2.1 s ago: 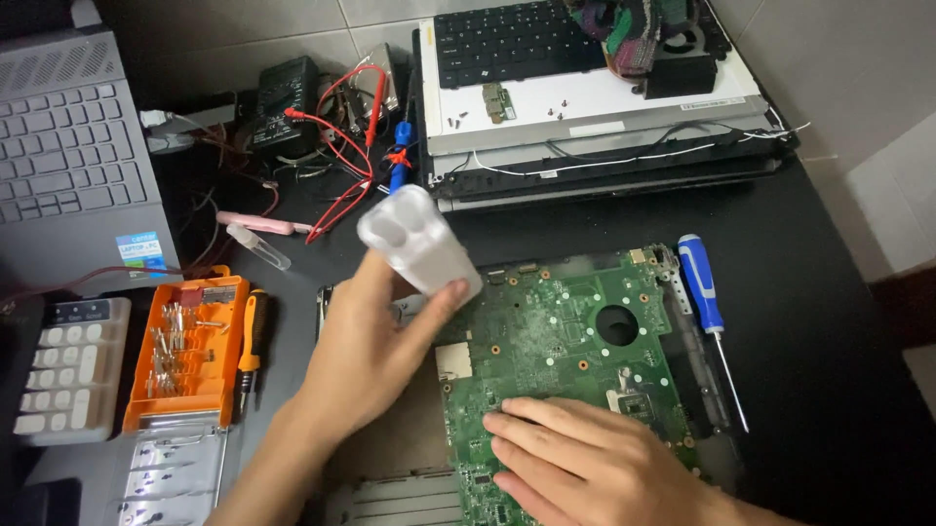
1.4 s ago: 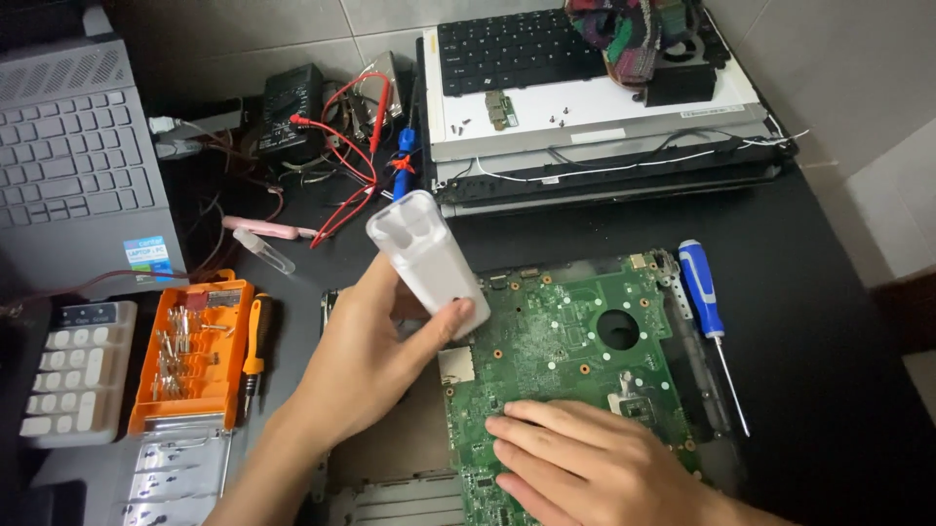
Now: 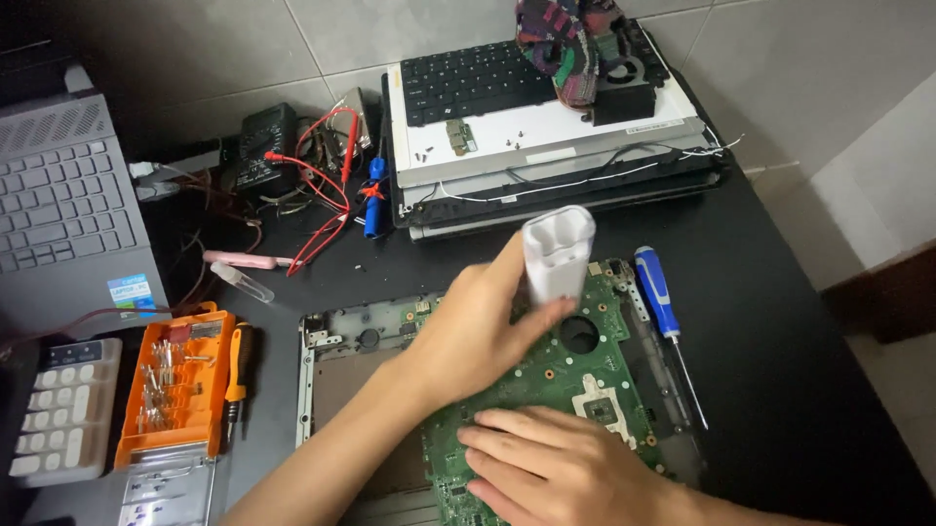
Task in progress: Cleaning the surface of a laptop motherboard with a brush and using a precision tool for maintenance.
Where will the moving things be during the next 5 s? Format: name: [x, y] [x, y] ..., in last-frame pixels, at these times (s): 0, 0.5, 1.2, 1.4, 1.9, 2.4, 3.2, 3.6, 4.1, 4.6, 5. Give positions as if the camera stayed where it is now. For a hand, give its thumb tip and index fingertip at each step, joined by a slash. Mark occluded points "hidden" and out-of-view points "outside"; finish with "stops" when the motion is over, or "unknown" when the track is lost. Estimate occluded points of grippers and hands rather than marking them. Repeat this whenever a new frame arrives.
white cleaning brush: [557, 260] [606, 232] [499, 310] [607, 402] [534, 443] [453, 461] [431, 429] [485, 476] [456, 393] [513, 424] [474, 351]
left hand: [567, 305]/[558, 247] [611, 282]/[607, 223] [539, 366]/[531, 333] [598, 437]/[598, 388] [559, 502]/[566, 453] [476, 508]/[477, 454] [455, 488]/[461, 439] [497, 518]/[506, 474] [486, 460]/[493, 413] [530, 474]/[535, 423] [504, 397]/[504, 359]
right hand: [465, 477]/[469, 458] [465, 478]/[471, 462] [583, 301]/[582, 275] [566, 315]/[569, 272] [567, 315]/[570, 282] stops

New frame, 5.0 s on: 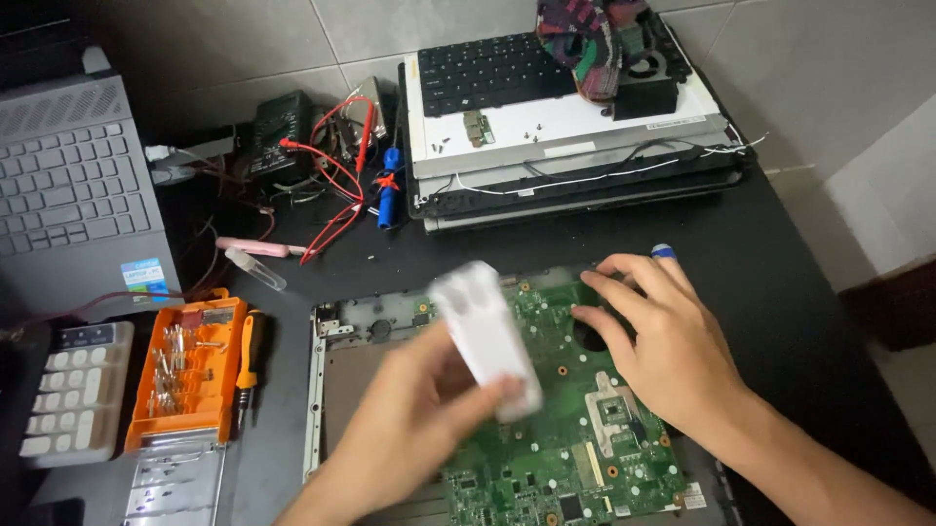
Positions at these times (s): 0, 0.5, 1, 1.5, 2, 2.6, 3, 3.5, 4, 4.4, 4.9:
white cleaning brush: [487, 340] [510, 348] [528, 326] [610, 393] [613, 381] [662, 420] [668, 458] [420, 263] [425, 296] [428, 269] [516, 265]
left hand: [517, 387]/[517, 349] [531, 400]/[535, 345] [556, 397]/[558, 336] [606, 445]/[618, 380] [614, 443]/[612, 402] [651, 475]/[631, 451] [643, 485]/[634, 462] [461, 312]/[456, 280] [449, 338]/[446, 314] [455, 321]/[453, 280] [527, 310]/[534, 259]

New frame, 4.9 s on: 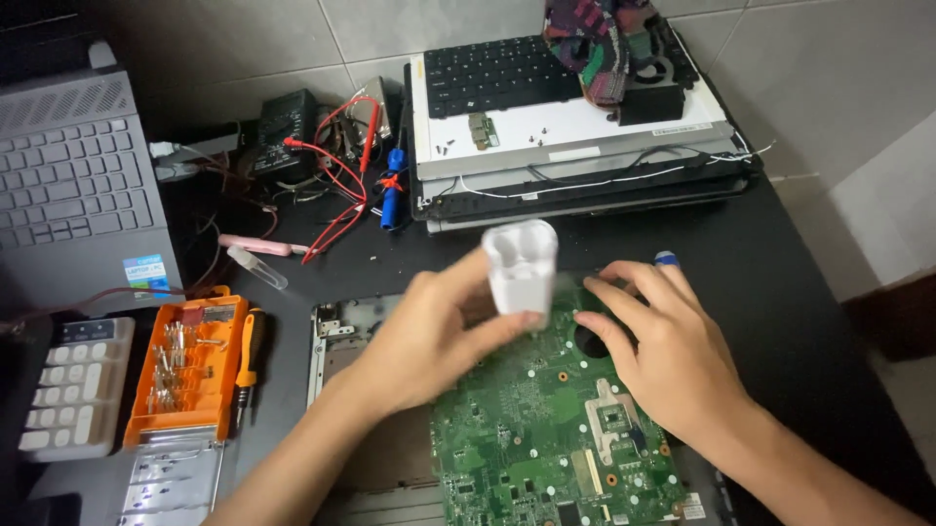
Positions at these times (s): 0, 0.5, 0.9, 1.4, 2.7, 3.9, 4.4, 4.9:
white cleaning brush: [521, 272] [519, 244] [524, 312] [502, 488] [399, 452] [443, 504] [432, 453] [490, 457]
left hand: [531, 318]/[540, 266] [537, 299]/[542, 250] [536, 373]/[550, 312] outside/[543, 466] [431, 493]/[455, 437] outside/[486, 479] [471, 494]/[485, 450] [508, 506]/[522, 455]

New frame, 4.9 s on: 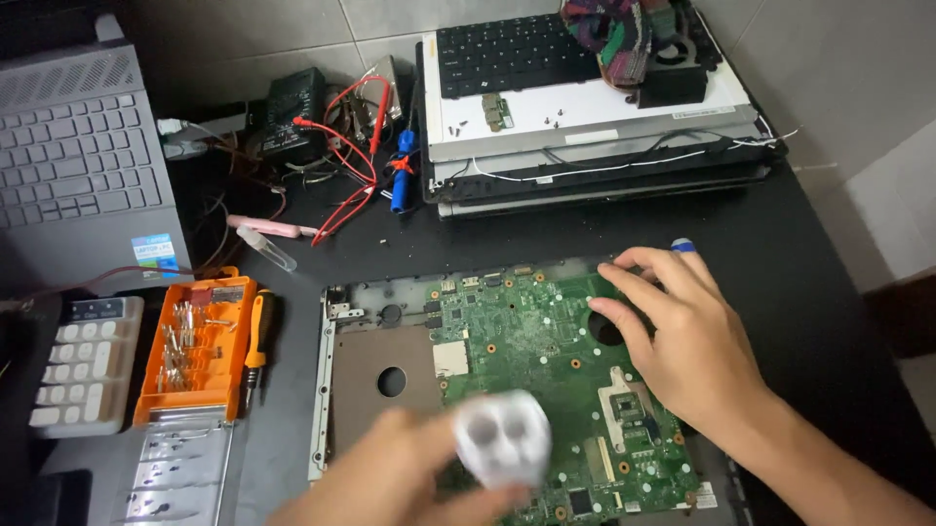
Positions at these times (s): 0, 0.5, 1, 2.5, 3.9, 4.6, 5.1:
white cleaning brush: [503, 441] [395, 267] [413, 249] [525, 278] [544, 249] [447, 262] [410, 270]
left hand: [521, 490]/[535, 440] [437, 311]/[410, 308] [451, 295]/[428, 280] [532, 333]/[528, 289] [549, 302]/[547, 247] [467, 307]/[463, 248] [439, 309]/[424, 300]

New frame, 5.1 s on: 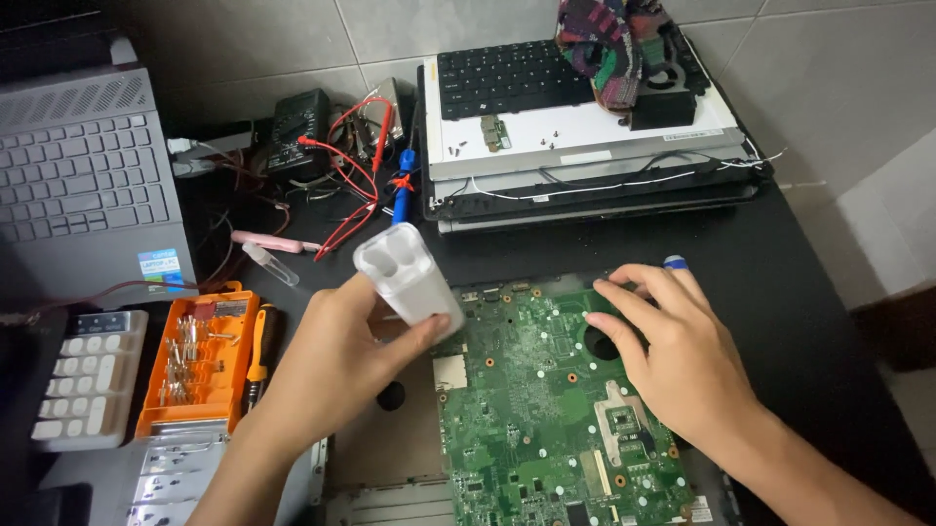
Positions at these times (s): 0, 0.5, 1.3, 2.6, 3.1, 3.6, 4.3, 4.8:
white cleaning brush: [411, 283] [458, 303] [684, 284] [680, 292] stops
pink pen-shaped precision tool: [271, 241] [271, 241] [271, 241] [271, 241] [271, 241] [271, 244] [267, 187] [622, 264]
left hand: [438, 322]/[423, 313] [487, 339]/[479, 307] [491, 388]/[501, 341] [456, 379]/[463, 376] [451, 374]/[458, 375] [451, 373]/[458, 371] [447, 372]/[453, 371] [482, 406]/[484, 383]
right hand: [595, 321]/[598, 286] [586, 336]/[592, 292] [676, 332]/[704, 269] [614, 249]/[634, 198] [407, 231]/[408, 208] [282, 245]/[300, 257] [273, 200]/[272, 195] [602, 288]/[595, 279]

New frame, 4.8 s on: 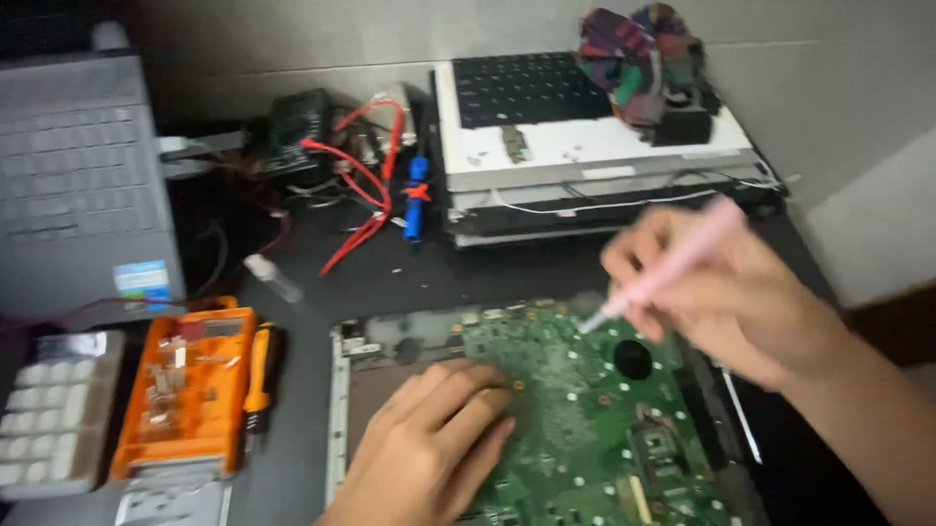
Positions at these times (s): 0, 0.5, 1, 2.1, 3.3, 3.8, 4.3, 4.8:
pink pen-shaped precision tool: [668, 264] [729, 438] [733, 457] [738, 449] [731, 445] [739, 417] [736, 407] [744, 399]
left hand: [513, 424]/[511, 397] [571, 456]/[569, 406] [563, 449]/[569, 406] [564, 450]/[563, 403] [565, 449]/[564, 405] [562, 448]/[572, 408] stops
right hand: [647, 292]/[640, 282] [650, 443]/[690, 447] [640, 443]/[687, 460] [649, 473]/[698, 469] [646, 473]/[689, 464] [648, 421]/[686, 428] [650, 417]/[688, 422] [653, 405]/[687, 410]

